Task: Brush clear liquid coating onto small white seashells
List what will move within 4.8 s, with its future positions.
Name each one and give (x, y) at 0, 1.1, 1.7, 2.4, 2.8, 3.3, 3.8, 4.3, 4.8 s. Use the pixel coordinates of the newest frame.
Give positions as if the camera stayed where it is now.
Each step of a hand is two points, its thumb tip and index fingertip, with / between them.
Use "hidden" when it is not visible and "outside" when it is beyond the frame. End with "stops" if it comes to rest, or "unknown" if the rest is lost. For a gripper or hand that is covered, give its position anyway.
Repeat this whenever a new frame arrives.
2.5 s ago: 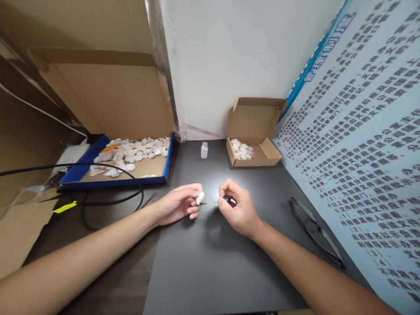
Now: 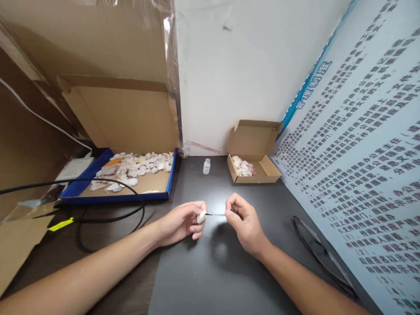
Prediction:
right hand: (224, 211)/(228, 215) (222, 210)/(227, 212) (226, 210)/(231, 213) (222, 214)/(228, 215) (219, 216)/(225, 217) (222, 220)/(228, 222) (217, 221)/(223, 222) (217, 208)/(223, 213) (222, 202)/(225, 212)

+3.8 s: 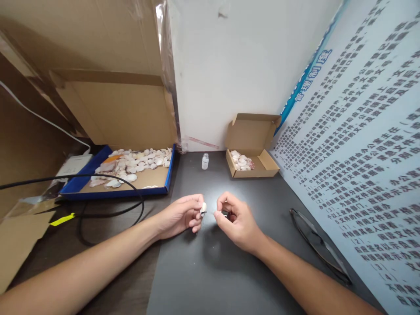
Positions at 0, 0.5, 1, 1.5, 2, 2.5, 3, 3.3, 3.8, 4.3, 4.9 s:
thin brush with black cap handle: (218, 214) (220, 208) (221, 207) (222, 206) (222, 211) (222, 209) (221, 204) (221, 208) (223, 207) (223, 206) (225, 200)
right hand: (214, 215)/(221, 216) (214, 202)/(221, 208) (220, 197)/(223, 207) (219, 199)/(225, 206) (219, 199)/(224, 211) (225, 207)/(224, 208) (221, 200)/(223, 201) (220, 199)/(224, 204) (221, 196)/(226, 204) (219, 196)/(225, 205) (228, 185)/(230, 196)

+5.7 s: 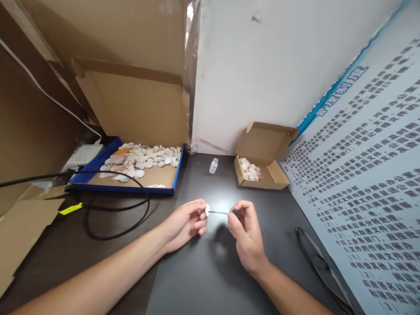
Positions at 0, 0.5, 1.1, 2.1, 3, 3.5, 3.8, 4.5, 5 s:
small white seashell: (207, 210) (207, 212) (209, 213) (208, 212) (203, 216) (203, 218) (204, 220) stops
thin brush with black cap handle: (228, 214) (226, 217) (229, 218) (226, 217) (226, 217) (226, 217) (225, 217) (228, 222) (229, 223)
left hand: (208, 205)/(203, 213) (209, 207)/(202, 215) (211, 209)/(203, 216) (210, 209)/(203, 215) (204, 213)/(200, 217) (204, 215)/(201, 217) (206, 218)/(202, 220) stops

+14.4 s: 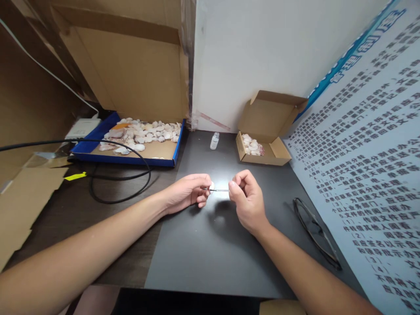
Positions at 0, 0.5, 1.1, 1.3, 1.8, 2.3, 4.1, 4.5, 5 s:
small white seashell: (211, 187) (211, 188) (211, 188) (211, 188) (211, 188) (211, 188) (211, 185) (207, 179) (207, 176)
left hand: (214, 184)/(208, 189) (214, 184)/(205, 189) (214, 186)/(206, 190) (214, 185)/(206, 190) (214, 185)/(206, 190) (214, 185)/(207, 190) (213, 180)/(206, 185) (210, 176)/(204, 181) (208, 175)/(204, 178)
right hand: (229, 182)/(237, 189) (229, 183)/(238, 190) (228, 183)/(237, 191) (229, 181)/(237, 189) (226, 184)/(236, 192) (227, 183)/(236, 191) (229, 197)/(236, 198) (225, 194)/(234, 192) (224, 191)/(232, 190)

